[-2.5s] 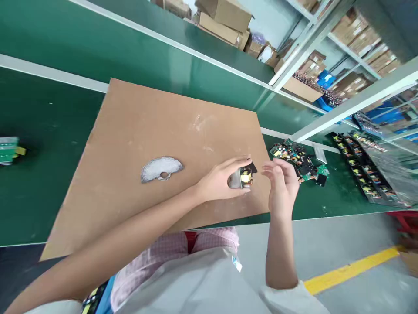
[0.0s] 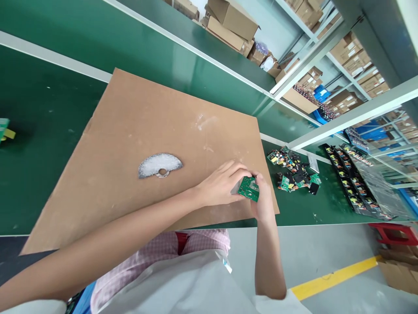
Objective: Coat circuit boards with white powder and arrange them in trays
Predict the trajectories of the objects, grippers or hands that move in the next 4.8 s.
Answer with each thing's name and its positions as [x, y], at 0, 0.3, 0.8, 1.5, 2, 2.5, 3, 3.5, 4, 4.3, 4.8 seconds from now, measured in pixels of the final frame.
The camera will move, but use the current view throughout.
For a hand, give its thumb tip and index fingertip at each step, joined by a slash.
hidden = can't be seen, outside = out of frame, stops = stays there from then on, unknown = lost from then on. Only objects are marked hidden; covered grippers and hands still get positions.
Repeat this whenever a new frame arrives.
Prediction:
small green circuit board with black plug: [249, 188] [252, 191] [256, 188] [260, 191] [247, 190] [234, 178] [236, 182] [238, 192] [237, 178] [240, 192] [238, 174]
small grey powder-coated abrasive piece: [235, 188] [235, 188] [231, 183] [231, 183] [232, 183] [225, 186] stops
left hand: [247, 198]/[253, 179] [250, 201]/[254, 181] [238, 204]/[241, 168] [233, 197]/[234, 168] [236, 196]/[234, 167] stops
right hand: [258, 175]/[244, 176] [260, 179]/[247, 178] [257, 180]/[251, 177] [262, 184]/[261, 185] [253, 181]/[250, 184] [239, 173]/[240, 176] [239, 174]/[242, 176] [241, 181]/[243, 185] [241, 173]/[243, 176] [242, 181]/[244, 184] [242, 171]/[245, 173]

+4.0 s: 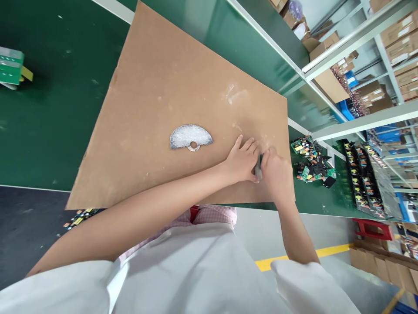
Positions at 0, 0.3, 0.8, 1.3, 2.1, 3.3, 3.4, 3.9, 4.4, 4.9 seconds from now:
small green circuit board with black plug: [261, 160] [261, 175] [262, 157] [262, 158] hidden hidden hidden hidden hidden hidden
small grey powder-coated abrasive piece: [259, 169] [259, 166] [259, 166] [260, 167] [256, 164] [249, 158] [251, 155] [248, 158] [252, 159] [253, 158]
left hand: [257, 180]/[259, 150] [257, 181]/[259, 151] [258, 180]/[260, 151] [258, 180]/[259, 149] [256, 181]/[255, 149] [250, 168]/[253, 141] [247, 166]/[251, 142] [249, 169]/[253, 142] [252, 170]/[255, 142] [252, 170]/[256, 145]
right hand: [267, 156]/[267, 160] [267, 164]/[267, 168] [269, 154]/[269, 157] [268, 154]/[269, 157] [263, 153]/[262, 155] [258, 149]/[256, 147] [256, 158]/[255, 153] [258, 151]/[255, 146] [262, 146]/[259, 146] [262, 152]/[258, 151]

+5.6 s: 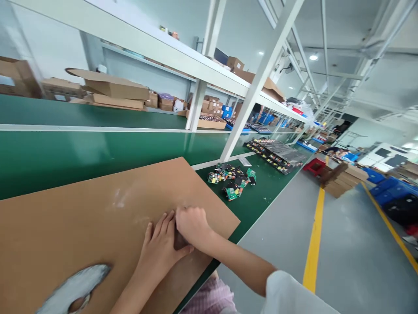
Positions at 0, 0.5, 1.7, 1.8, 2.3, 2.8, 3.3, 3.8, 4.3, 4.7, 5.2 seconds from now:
left hand: [188, 243]/[176, 217] [185, 240]/[173, 216] [192, 247]/[178, 220] [193, 249]/[178, 221] [195, 250]/[181, 222] [197, 249]/[181, 222] [198, 249]/[182, 219] [198, 248]/[182, 220] [196, 247]/[182, 221] [197, 247]/[183, 221] [198, 244]/[179, 215]
right hand: [182, 218]/[182, 217] [182, 218]/[182, 215] [182, 220]/[187, 224] [188, 228]/[191, 230] [192, 233]/[194, 233] [190, 229]/[195, 230] [184, 219]/[189, 219] [187, 223]/[192, 223] [192, 230]/[196, 230] [192, 228]/[196, 228] [189, 203]/[185, 209]

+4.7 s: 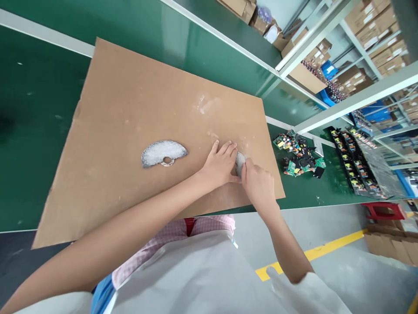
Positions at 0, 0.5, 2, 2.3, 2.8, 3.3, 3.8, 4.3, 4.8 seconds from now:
small green circuit board with black plug: hidden [257, 148] [248, 151] [245, 147] [250, 148] [247, 137] [245, 139] stops
left hand: [241, 177]/[238, 149] [245, 176]/[240, 142] [244, 157]/[254, 137] [248, 154]/[255, 138] [248, 156]/[255, 140] [243, 140]/[247, 141] [239, 142]/[244, 146] stops
right hand: [245, 160]/[246, 163] [264, 135]/[254, 140] [262, 142]/[247, 136] [258, 144]/[247, 135] [264, 144]/[252, 135] [271, 142]/[263, 132] [274, 141]/[265, 137] [273, 141]/[259, 141] [274, 141]/[259, 146]

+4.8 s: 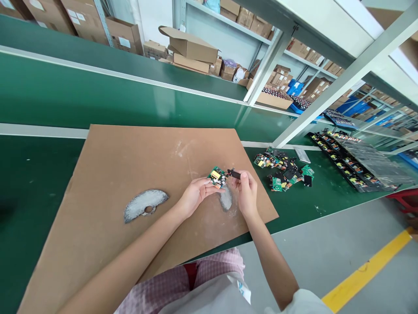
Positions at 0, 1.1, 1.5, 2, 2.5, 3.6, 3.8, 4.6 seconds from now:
left hand: [213, 179]/[221, 182] [211, 180]/[220, 184] [211, 180]/[219, 183] [210, 179]/[218, 183] [211, 181]/[219, 183] [220, 203]/[221, 182] [218, 202]/[219, 183] [162, 280]/[157, 228]
right hand: [243, 172]/[234, 178] [243, 172]/[235, 178] [244, 171]/[234, 179] [243, 172]/[235, 179] [243, 172]/[235, 179] [231, 207]/[225, 184] [229, 208]/[224, 185] [264, 219]/[267, 193]

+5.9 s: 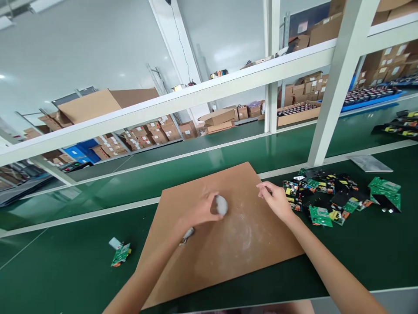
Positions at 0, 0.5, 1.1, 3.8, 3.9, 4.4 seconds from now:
small grey powder-coated abrasive piece: [221, 205] [201, 185] [204, 188] [198, 188] stops
left hand: [221, 217]/[220, 194] [210, 187]/[201, 178] [212, 183]/[202, 173] [203, 195]/[198, 185] stops

